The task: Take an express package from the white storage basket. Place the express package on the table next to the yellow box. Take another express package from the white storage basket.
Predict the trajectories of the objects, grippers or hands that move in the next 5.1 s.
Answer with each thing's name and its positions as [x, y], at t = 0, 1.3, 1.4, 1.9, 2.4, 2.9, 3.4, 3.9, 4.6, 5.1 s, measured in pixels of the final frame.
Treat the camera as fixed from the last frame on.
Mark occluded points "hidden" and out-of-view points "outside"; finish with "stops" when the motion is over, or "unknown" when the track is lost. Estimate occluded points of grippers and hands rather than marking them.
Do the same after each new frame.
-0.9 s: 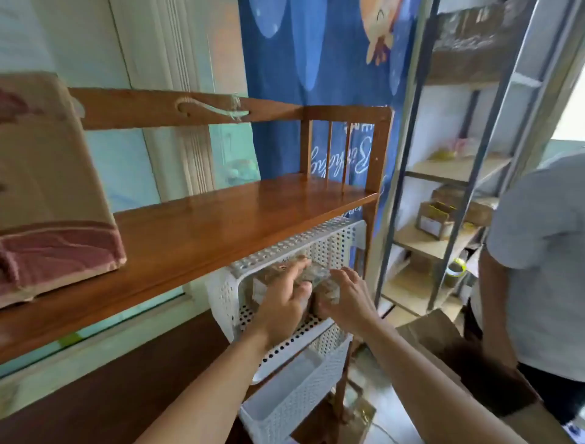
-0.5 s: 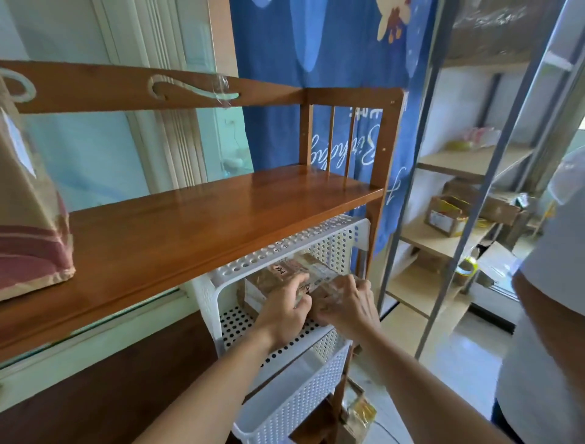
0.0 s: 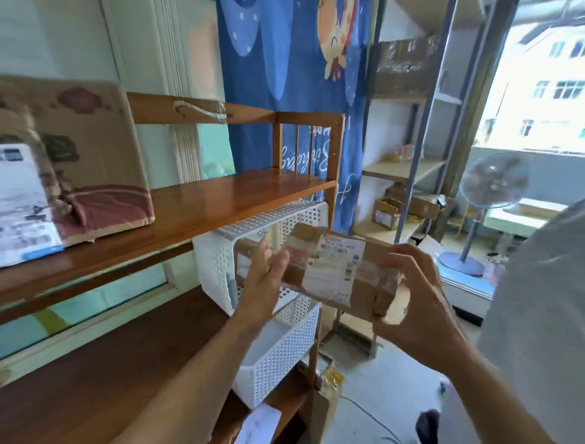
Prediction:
crumpled cardboard package with large white label: [244, 262] [244, 262] [244, 262] [244, 262] [244, 262] [244, 262] [244, 262] [244, 262] [264, 264] [307, 269]

